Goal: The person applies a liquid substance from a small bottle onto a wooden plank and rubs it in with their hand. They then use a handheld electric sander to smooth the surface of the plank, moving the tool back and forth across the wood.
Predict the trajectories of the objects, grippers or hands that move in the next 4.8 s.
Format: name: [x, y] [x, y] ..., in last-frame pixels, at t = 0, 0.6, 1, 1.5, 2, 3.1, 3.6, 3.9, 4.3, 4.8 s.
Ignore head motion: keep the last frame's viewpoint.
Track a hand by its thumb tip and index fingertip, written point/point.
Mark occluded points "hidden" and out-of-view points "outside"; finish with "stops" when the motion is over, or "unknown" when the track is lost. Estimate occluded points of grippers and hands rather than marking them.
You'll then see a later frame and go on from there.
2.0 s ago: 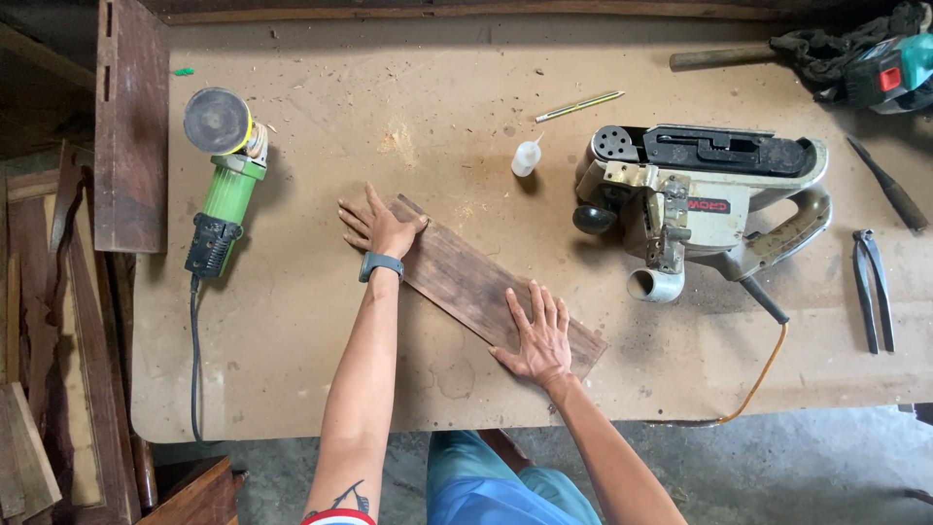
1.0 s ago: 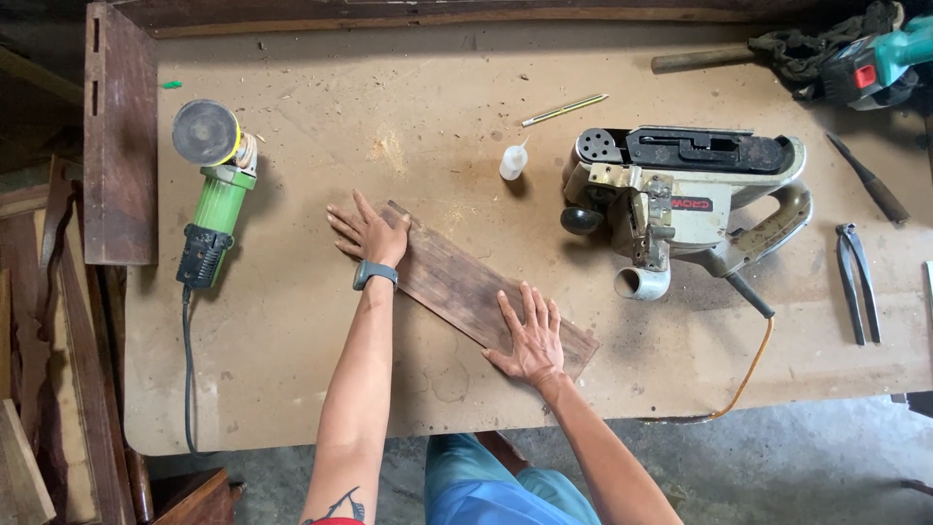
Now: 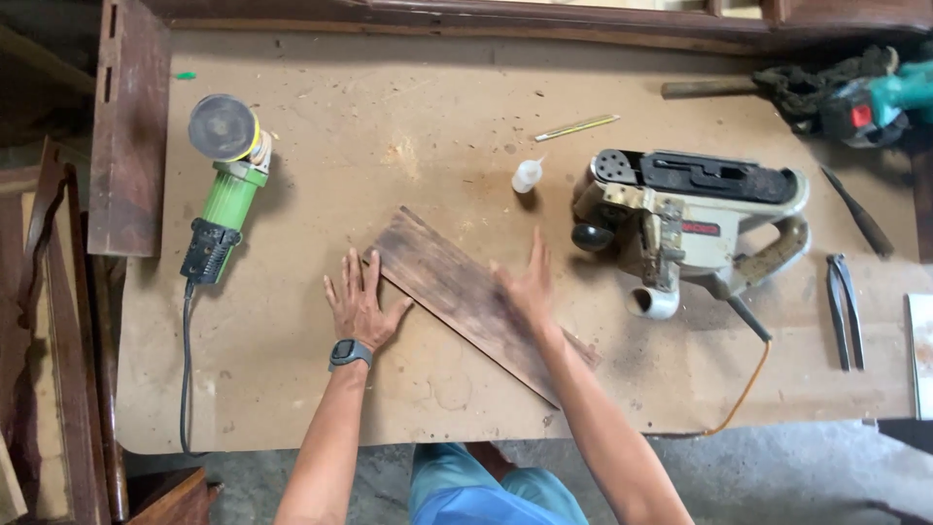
small white plastic squeeze bottle: [526, 175] [480, 219] [459, 234] [454, 228] [450, 226] [446, 220] [449, 224] [456, 229] [462, 234] [472, 241]
right hand: [491, 269]/[537, 228] [467, 234]/[496, 203] [458, 237]/[467, 226] [448, 230]/[455, 224] [443, 229]/[451, 225] [441, 224]/[450, 222] [444, 227]/[453, 227] [450, 232]/[457, 232] [455, 237]/[463, 239] [466, 246]/[475, 246]

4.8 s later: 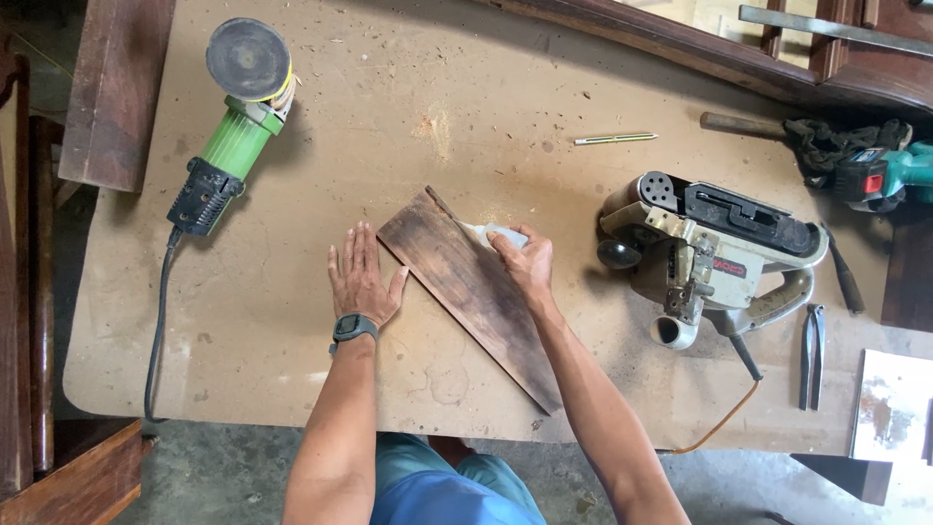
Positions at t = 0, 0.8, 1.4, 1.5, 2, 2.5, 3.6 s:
wooden plank: [481, 296] [481, 296] [483, 304] [481, 297] [472, 317] [459, 320] [455, 314]
small white plastic squeeze bottle: [500, 236] [547, 286] [639, 387] [649, 379] stops
left hand: [406, 268]/[370, 226] [405, 267]/[370, 225] [521, 392]/[562, 349] [526, 404]/[579, 353] [493, 423]/[567, 390] [420, 221]/[433, 206] [446, 200]/[437, 208]
right hand: [489, 239]/[497, 240] [542, 293]/[549, 273] [611, 382]/[646, 383] [620, 372]/[653, 377] [606, 401]/[581, 401] [531, 395]/[527, 397] [532, 399]/[529, 401]

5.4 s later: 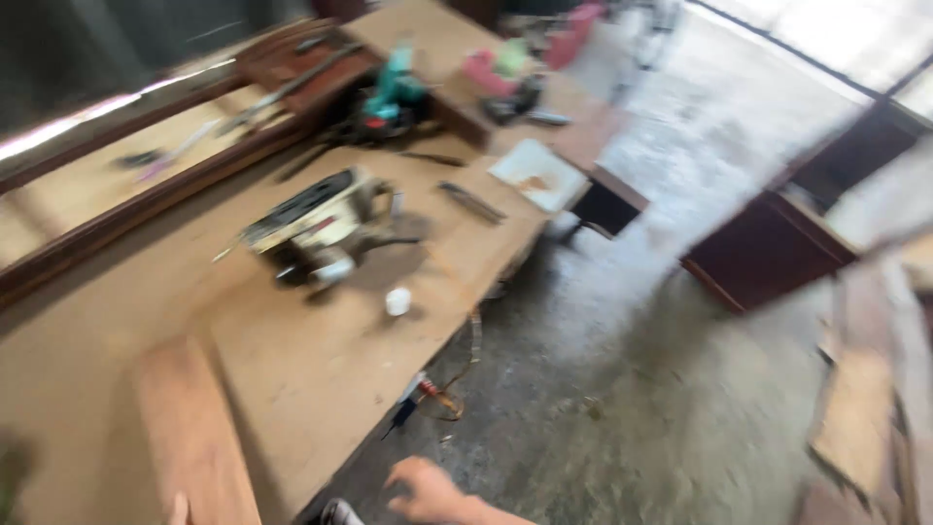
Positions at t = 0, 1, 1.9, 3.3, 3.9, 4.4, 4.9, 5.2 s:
wooden plank: [194, 445] [129, 407] [129, 407] [125, 463] [130, 471] [135, 459] stops
green handheld disc sander: hidden outside [181, 392] [193, 374] [182, 379] [195, 352] stops
left hand: [199, 468]/[211, 491] [11, 513]/outside [174, 504]/[177, 502] outside outside outside stops
right hand: [393, 507]/[385, 489] [258, 465]/[264, 456] [207, 366]/[207, 370] [162, 382]/[188, 333] [153, 388]/[160, 341] [169, 355]/[189, 299] [162, 369]/[178, 322] [170, 359]/[186, 315]

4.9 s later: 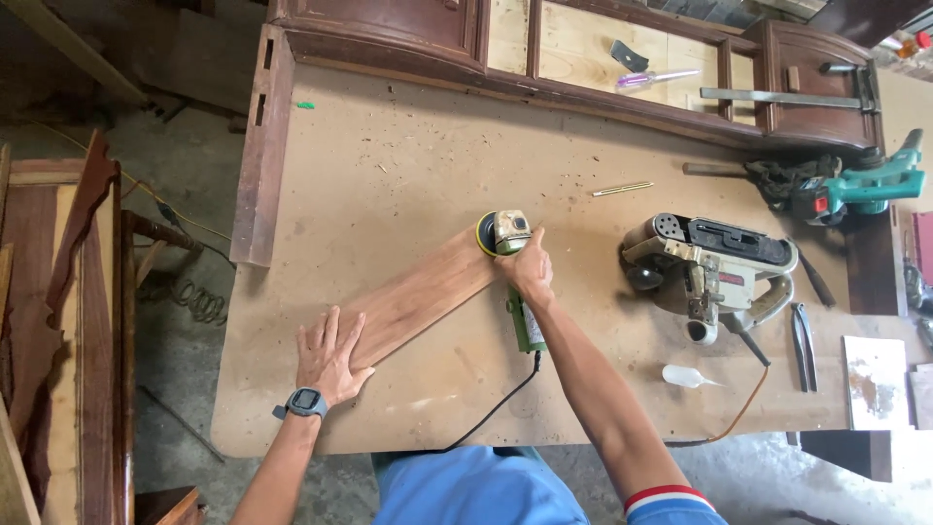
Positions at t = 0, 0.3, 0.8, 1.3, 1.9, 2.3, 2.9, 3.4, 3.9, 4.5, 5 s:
wooden plank: [420, 298] [421, 295] [421, 295] [427, 294] [426, 287] [390, 259] [376, 296] [353, 304] stops
green handheld disc sander: [520, 281] [525, 278] [521, 278] [525, 272] [538, 278] [555, 332] [503, 338] [464, 335] [495, 311] [462, 326] [486, 311]
left hand: [370, 372]/[362, 318] [371, 371]/[363, 317] [371, 372]/[364, 316] [372, 370]/[364, 316] [368, 370]/[359, 314] [300, 289]/[299, 286] [302, 322]/[272, 320] [275, 322]/[247, 322] stops
right hand: [497, 260]/[532, 234] [507, 259]/[542, 235] [502, 260]/[537, 233] [503, 251]/[545, 227] [527, 249]/[570, 243] [549, 304]/[586, 307] [481, 324]/[514, 296] [441, 333]/[461, 295] [471, 298]/[499, 267] [440, 323]/[460, 286] [464, 302]/[487, 268]

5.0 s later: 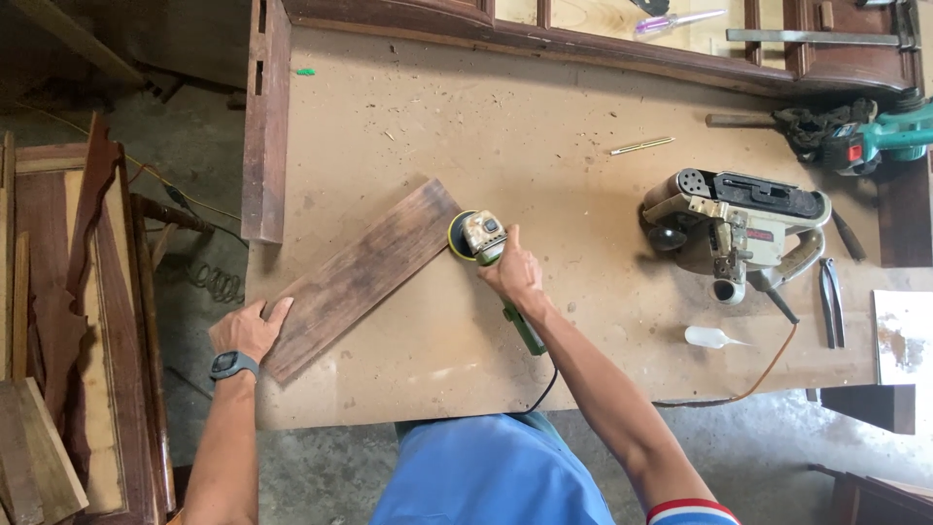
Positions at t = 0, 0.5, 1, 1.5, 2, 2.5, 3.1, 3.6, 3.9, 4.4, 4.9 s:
wooden plank: [362, 280] [360, 281] [361, 280] [361, 281] [359, 280] [375, 273] [437, 175] [433, 193] [472, 233] stops
green handheld disc sander: [501, 280] [506, 276] [507, 280] [500, 284] [484, 289] [531, 284] [568, 319] [562, 341] [570, 341] [475, 304] [488, 296]
left hand: [287, 299]/[262, 301] [288, 299]/[263, 304] [286, 300]/[264, 303] [288, 298]/[264, 302] [288, 298]/[262, 302] [290, 296]/[285, 318] [408, 246]/[429, 195] [434, 241]/[477, 186] [498, 271]/[478, 197] [376, 303]/[353, 236] [382, 303]/[364, 232]
right hand: [479, 271]/[501, 236] [480, 266]/[507, 231] [482, 271]/[506, 237] [473, 272]/[502, 239] [458, 285]/[485, 247] [519, 256]/[557, 249] [565, 291]/[603, 295] [562, 313]/[599, 319] [563, 313]/[605, 319] [455, 302]/[480, 266] [467, 295]/[497, 254]

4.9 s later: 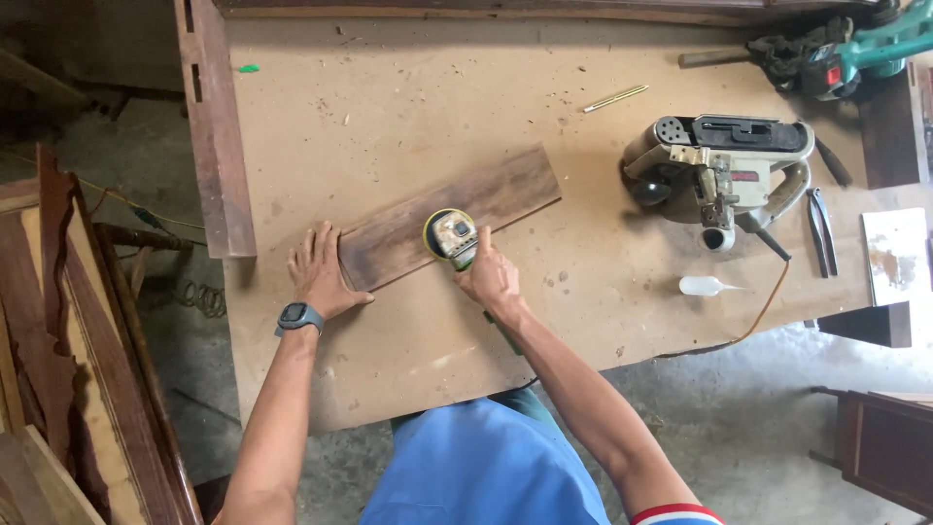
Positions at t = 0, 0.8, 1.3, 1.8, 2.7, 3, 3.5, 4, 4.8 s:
wooden plank: [449, 219] [447, 220] [447, 223] [447, 220] [446, 221] [442, 222] [448, 236] [415, 192] [414, 199]
green handheld disc sander: [477, 276] [501, 246] [557, 233] [513, 244] [505, 232] [549, 231] [549, 281] [568, 308] [505, 304]
left hand: [371, 299]/[339, 229] [371, 300]/[338, 228] [367, 300]/[338, 228] [371, 298]/[338, 226] [368, 300]/[335, 231] [368, 298]/[335, 229] [368, 297]/[370, 223] [326, 213]/[315, 218] [368, 305]/[323, 230]
right hand: [456, 278]/[480, 232] [476, 239]/[512, 199] [535, 215]/[577, 186] [487, 231]/[529, 199] [485, 219]/[521, 184] [524, 215]/[578, 185] [542, 246]/[588, 241] [560, 276]/[599, 277] [486, 282]/[530, 263]

